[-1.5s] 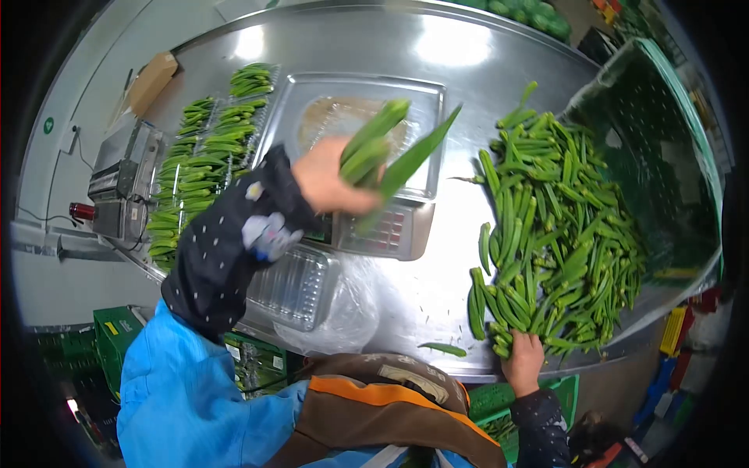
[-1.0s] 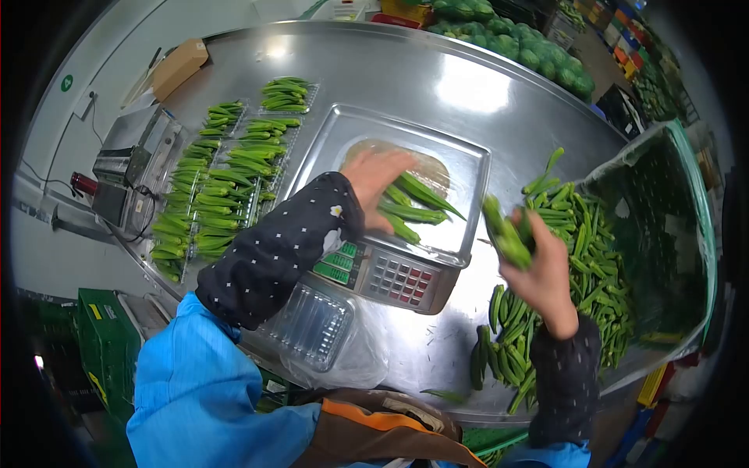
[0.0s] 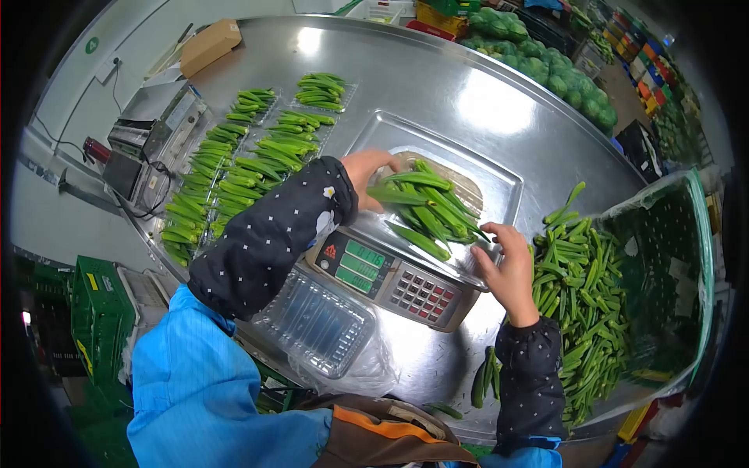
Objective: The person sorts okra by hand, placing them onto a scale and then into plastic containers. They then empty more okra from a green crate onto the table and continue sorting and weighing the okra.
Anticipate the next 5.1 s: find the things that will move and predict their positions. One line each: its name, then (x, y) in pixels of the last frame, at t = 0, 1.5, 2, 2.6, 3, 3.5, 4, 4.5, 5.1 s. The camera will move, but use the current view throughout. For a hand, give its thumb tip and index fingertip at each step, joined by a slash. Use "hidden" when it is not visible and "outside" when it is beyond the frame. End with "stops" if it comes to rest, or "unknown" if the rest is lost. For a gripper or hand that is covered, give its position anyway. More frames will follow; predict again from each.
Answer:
curved okra pod: hidden hidden hidden hidden (417, 257) (508, 332) (508, 332) (508, 332) hidden
slender okra pod: hidden hidden hidden hidden hidden hidden (489, 402) (494, 353) hidden
left hand: (379, 209)/(397, 169) (418, 186)/(427, 172) (414, 210)/(424, 198) (405, 211)/(421, 208) (431, 291)/(443, 275) (468, 403)/(480, 391) (477, 406)/(483, 395) (471, 362)/(485, 349) (356, 178)/(355, 162)
right hand: (480, 252)/(487, 230) outside (506, 455)/(513, 448) (492, 447)/(500, 438) (479, 442)/(499, 422) outside (488, 407)/(499, 403) (526, 398)/(539, 391) (496, 256)/(500, 244)

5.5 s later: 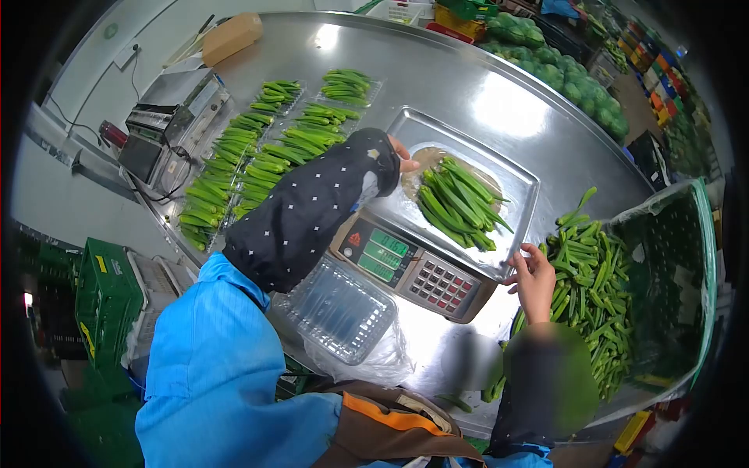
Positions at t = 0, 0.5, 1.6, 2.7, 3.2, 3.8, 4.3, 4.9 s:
clear plastic tray: (456, 204) (456, 204) (454, 208) (421, 196) (214, 143) (225, 177) (223, 166) (223, 166)
clear plastic tray: (339, 310) (339, 310) (339, 310) (339, 310) (339, 310) (339, 303) (340, 318) (471, 226)
bunch of okra: (456, 206) (456, 206) (455, 208) (420, 196) (216, 143) (226, 177) (218, 168) (218, 168)
small bunch of okra: (463, 199) (463, 199) (462, 202) (409, 188) (201, 138) (220, 168) (178, 174) hidden
left hand: (413, 166)/(399, 156) (411, 190)/(407, 184) (407, 193)/(407, 183) (348, 199)/(352, 178) (173, 169)/(176, 157) (186, 183)/(181, 169) (296, 315)/(308, 296) (477, 338)/(498, 340)
right hand: (517, 255)/(521, 248) (520, 266)/(522, 260) (491, 214)/(498, 207) (469, 231)/(473, 213) (366, 280)/(364, 272) (383, 354)/(357, 339) (421, 340)/(409, 329) (542, 401)/(551, 393)

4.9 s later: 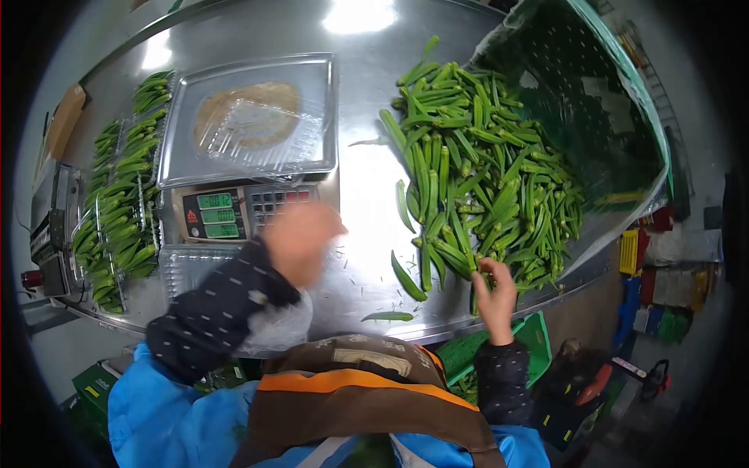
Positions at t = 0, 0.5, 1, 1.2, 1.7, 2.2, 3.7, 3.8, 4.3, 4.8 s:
okra pod: hidden (455, 262) (426, 268) (517, 351) hidden hidden hidden hidden hidden hidden
bunch of okra: hidden hidden hidden hidden (401, 266) (428, 265) (377, 277) (373, 276) stops
pointed okra pod: hidden hidden hidden hidden hidden hidden (427, 234) (425, 236) (428, 244) (419, 261)
left hand: (316, 245)/(340, 234) (403, 289)/(412, 283) (391, 319)/(398, 308) (386, 318)/(395, 309) (418, 264)/(415, 261) (434, 271)/(431, 259) (380, 268)/(394, 248) (373, 265)/(389, 245) (370, 254)/(390, 231) (368, 265)/(397, 238)
right hand: (480, 273)/(485, 260) (466, 278)/(473, 266) (433, 285)/(442, 267) (508, 368)/(515, 347) (465, 255)/(482, 235) (430, 280)/(443, 259) (427, 239)/(434, 242) (433, 208)/(444, 208) (434, 240)/(441, 242) (415, 269)/(430, 251)

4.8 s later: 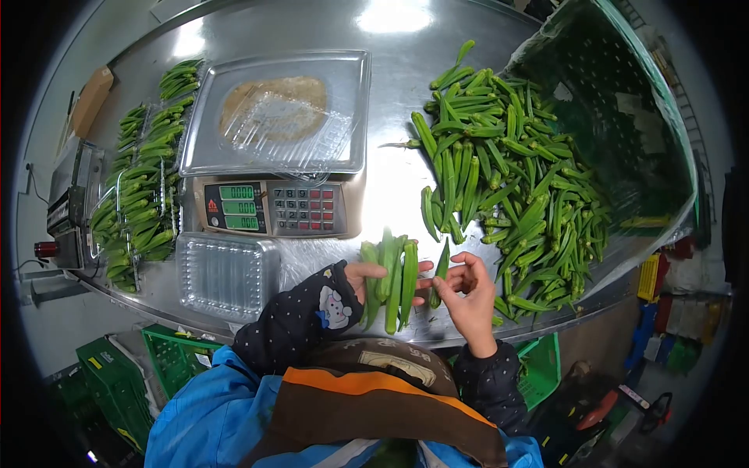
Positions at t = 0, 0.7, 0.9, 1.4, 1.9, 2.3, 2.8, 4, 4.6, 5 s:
bunch of okra: (391, 278) (300, 159) (308, 112) (307, 106) (289, 107) stops
small bunch of okra: hidden hidden hidden (465, 179) (456, 158) (270, 137) (286, 142) stops
left hand: (387, 272)/(419, 247) (299, 200)/(315, 139) (289, 136)/(323, 87) (294, 157)/(314, 77) (255, 148)/(258, 100) (242, 154)/(228, 103) (232, 134)/(229, 119) (234, 119)/(235, 104) (213, 112)/(204, 93) unknown
right hand: (435, 281)/(451, 264) (388, 277)/(399, 267) (429, 266)/(434, 263) (458, 183)/(475, 168) (445, 157)/(459, 143) (265, 144)/(258, 112) (344, 150)/(347, 134) (336, 128)/(333, 113) (420, 170)/(422, 163) unknown

